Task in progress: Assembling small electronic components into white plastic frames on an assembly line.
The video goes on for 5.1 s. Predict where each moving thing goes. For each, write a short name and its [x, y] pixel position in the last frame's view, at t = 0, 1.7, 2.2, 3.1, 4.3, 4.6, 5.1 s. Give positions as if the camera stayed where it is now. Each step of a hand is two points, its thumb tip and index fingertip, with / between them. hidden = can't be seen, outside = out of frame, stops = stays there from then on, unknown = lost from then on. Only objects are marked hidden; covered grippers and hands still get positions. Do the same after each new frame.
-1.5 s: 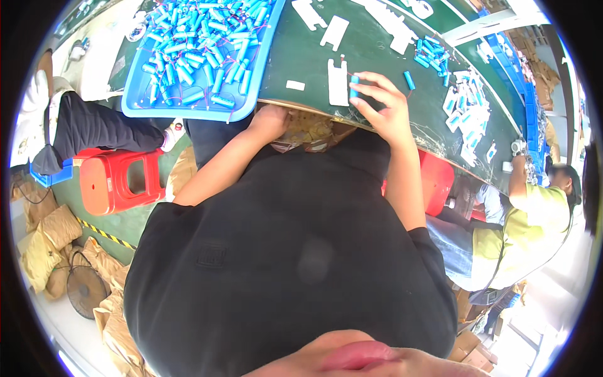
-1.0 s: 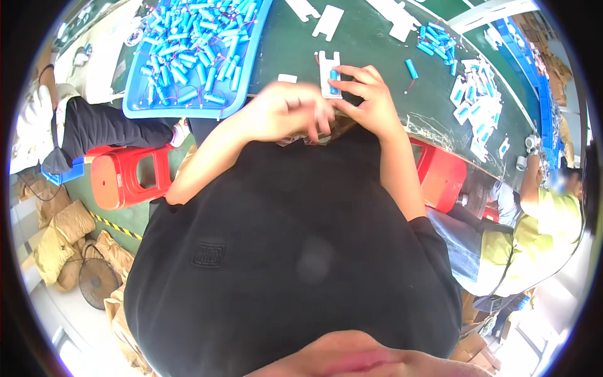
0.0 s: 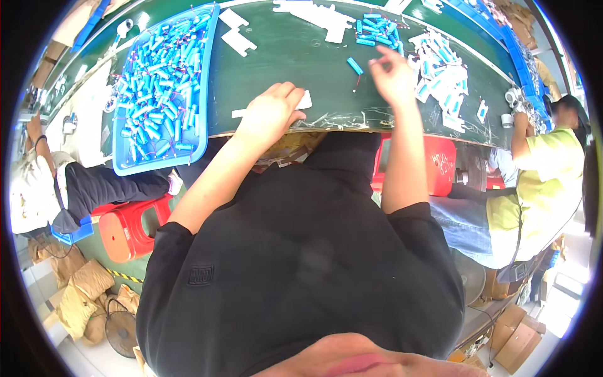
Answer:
white plastic frame: [302, 100] [298, 109] [299, 106] [288, 101] [419, 40] hidden hidden
blue battery with wire: [354, 66] [344, 103] [343, 100] [297, 105] [424, 46] hidden hidden
white plastic frame: [238, 42] [238, 42] [238, 42] [238, 42] [318, 114] [310, 98] [305, 88]
blue battery with wire: hidden hidden hidden hidden [399, 47] [397, 47] [337, 81]
left hand: [301, 112]/[291, 106] [289, 101]/[293, 88] [293, 94]/[293, 86] [262, 150]/[264, 140] [315, 125]/[325, 101] [312, 119]/[311, 96] [297, 103]/[298, 91]
right hand: [375, 61]/[381, 51] [339, 113]/[334, 95] [341, 109]/[338, 93] [301, 121]/[290, 106] [418, 47]/[421, 40] [398, 54]/[403, 45] [331, 79]/[337, 68]

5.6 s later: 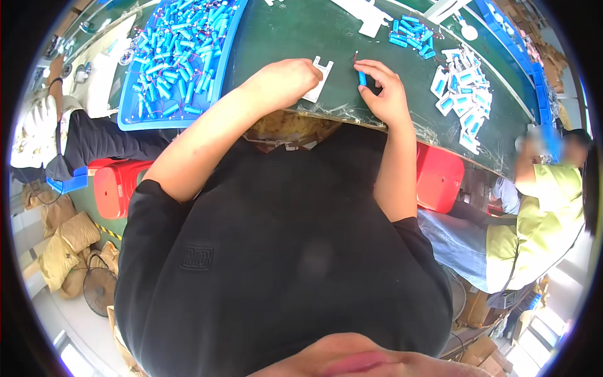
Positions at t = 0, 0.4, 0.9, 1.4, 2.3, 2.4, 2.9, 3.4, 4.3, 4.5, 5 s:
white plastic frame: [318, 80] [316, 93] [313, 81] [309, 76] [385, 92] [387, 93] [467, 59] hidden hidden hidden hidden
blue battery with wire: [363, 78] [361, 76] [332, 76] [314, 85] [380, 95] [382, 96] [469, 68] hidden hidden hidden hidden
white plastic frame: hidden hidden hidden hidden [356, 6] [364, 10] outside [370, 57] [371, 63] [368, 62] [366, 56]
blue battery with wire: hidden hidden hidden hidden hidden hidden hidden [423, 61] [383, 47] [384, 51] [385, 60]
white plastic frame: [371, 25] [371, 25] [371, 25] [371, 25] [370, 25] [371, 32] [344, 27] stops
left hand: [301, 84]/[306, 84] [309, 82]/[318, 76] [303, 83]/[307, 85] [267, 122]/[274, 113] [358, 36]/[359, 28] [358, 42]/[359, 33] [343, 6]/outside [358, 65]/[361, 63] [361, 56]/[363, 54] [365, 52]/[369, 46] [361, 50]/[360, 58]
right hand: [362, 87]/[357, 66] [360, 83]/[358, 66] [333, 86]/[333, 69] [318, 97]/[314, 79] [369, 104]/[381, 90] [373, 103]/[385, 90] [460, 66]/[471, 61] [421, 64]/[427, 58] [390, 45]/[389, 39] [388, 49]/[385, 41] [385, 55]/[382, 46]

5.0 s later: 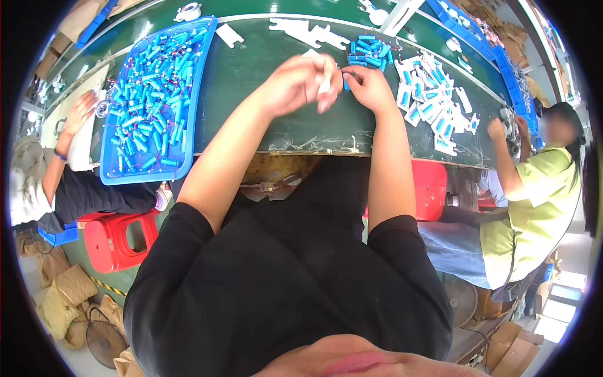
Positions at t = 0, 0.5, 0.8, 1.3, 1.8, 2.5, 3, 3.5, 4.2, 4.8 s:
white plastic frame: [327, 83] [323, 77] [323, 80] [320, 88] [407, 64] hidden hidden hidden hidden hidden
blue battery with wire: [347, 83] [336, 78] [329, 83] [327, 88] [414, 68] hidden hidden hidden hidden hidden
white plastic frame: [310, 54] [310, 54] [310, 54] [319, 66] [325, 74] [326, 84] [327, 86] [324, 85] [326, 86] [310, 77]
blue battery with wire: hidden hidden hidden hidden hidden [377, 67] [347, 82] [342, 82] [342, 79] [326, 62]
left hand: [318, 80]/[319, 88] [261, 157]/[262, 160] [260, 164]/[261, 162] [327, 68]/[332, 72] [309, 74]/[314, 75] [314, 81]/[314, 79] [314, 82]/[316, 79] [315, 77]/[317, 73] [314, 77]/[315, 72] [323, 43]/[328, 39]
right hand: [345, 78]/[341, 70] [341, 85]/[339, 68] [332, 90]/[328, 76] [327, 99]/[323, 82] [409, 64]/[416, 55] [395, 58]/[396, 49] [366, 59]/[373, 55] [341, 88]/[343, 73] [340, 89]/[339, 69] [338, 78]/[336, 62]

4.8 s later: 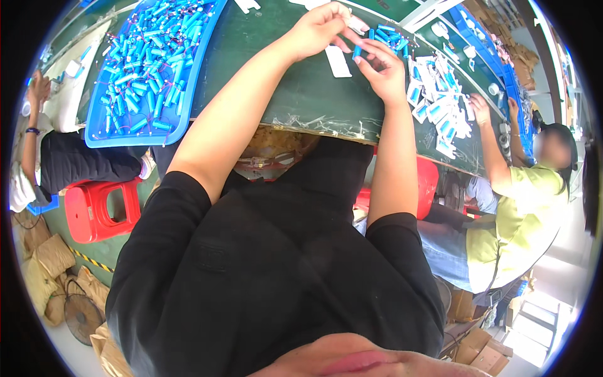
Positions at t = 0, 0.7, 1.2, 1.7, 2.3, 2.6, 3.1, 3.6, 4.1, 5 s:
blue battery with wire: [357, 52] [347, 68] hidden hidden hidden hidden hidden hidden hidden hidden
white plastic frame: hidden [358, 26] [358, 26] [361, 26] [356, 15] [320, 66] [311, 85] [311, 96] [310, 83] [310, 78]
blue battery with wire: hidden hidden hidden hidden hidden [366, 83] [363, 83] [361, 78] [348, 80] [317, 81]
left hand: [361, 32]/[366, 30] [245, 144]/[247, 136] [272, 140]/[275, 124] [364, 28]/[369, 16] [352, 23]/[364, 14] [318, 73]/[319, 50] [306, 96]/[308, 93] [301, 91]/[304, 88] [309, 75]/[308, 68] [254, 148]/[258, 135]
right hand: [364, 70]/[366, 54] [345, 81]/[342, 60] [417, 64]/[431, 57] [370, 51]/[370, 45] [403, 52]/[401, 48] [375, 56]/[369, 55] [384, 67]/[381, 64] [360, 83]/[368, 79] [349, 73]/[343, 65] [320, 95]/[315, 82]

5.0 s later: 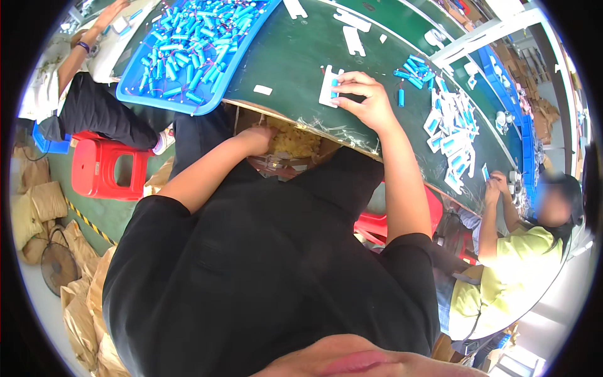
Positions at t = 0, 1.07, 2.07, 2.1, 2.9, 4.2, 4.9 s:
white plastic frame: [329, 87] [348, 76] [449, 100] [448, 100] hidden hidden hidden
blue battery with wire: [335, 89] [359, 79] hidden hidden hidden hidden hidden
white plastic frame: [353, 41] [352, 52] [356, 63] [355, 63] [355, 68] stops
blue battery with wire: [401, 97] [401, 97] [401, 97] [401, 97] [399, 97] [385, 90] [363, 64]
left hand: [265, 147]/[271, 136] [336, 46]/[351, 42] [348, 59]/[353, 57] [347, 59]/[352, 58] [342, 60]/[346, 58] [351, 57]/[353, 54] [366, 22]/[369, 25]
right hand: [336, 102]/[333, 89] [358, 90]/[358, 83] [440, 89]/[451, 87] [444, 92]/[454, 91] [396, 105]/[400, 85] [389, 102]/[389, 88] [363, 77]/[364, 64]

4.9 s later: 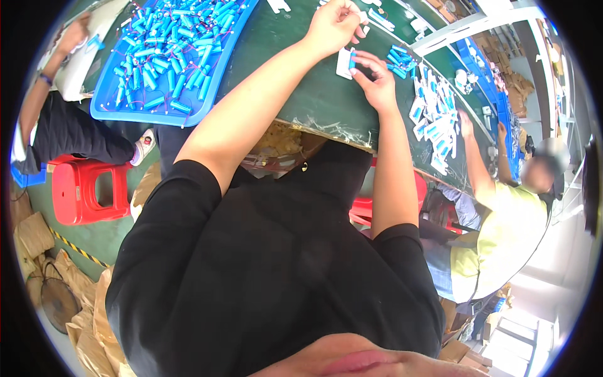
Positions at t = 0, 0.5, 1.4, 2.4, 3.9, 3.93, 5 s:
white plastic frame: [343, 16] [343, 16] [343, 16] [358, 63] [340, 65] [339, 65] [330, 60]
blue battery with wire: hidden hidden [387, 67] [376, 73] [372, 76] [371, 74] [336, 57]
left hand: [356, 18]/[359, 21] [273, 157]/[273, 155] [368, 57]/[373, 56] [349, 57]/[352, 56] [355, 44]/[348, 38] [356, 46]/[349, 40] [355, 9]/[353, 11]
right hand: [349, 71]/[351, 58] [345, 76]/[347, 64] [391, 75]/[396, 64] [373, 77]/[381, 74] [371, 83]/[371, 75] [371, 84]/[371, 75] [332, 71]/[334, 58]

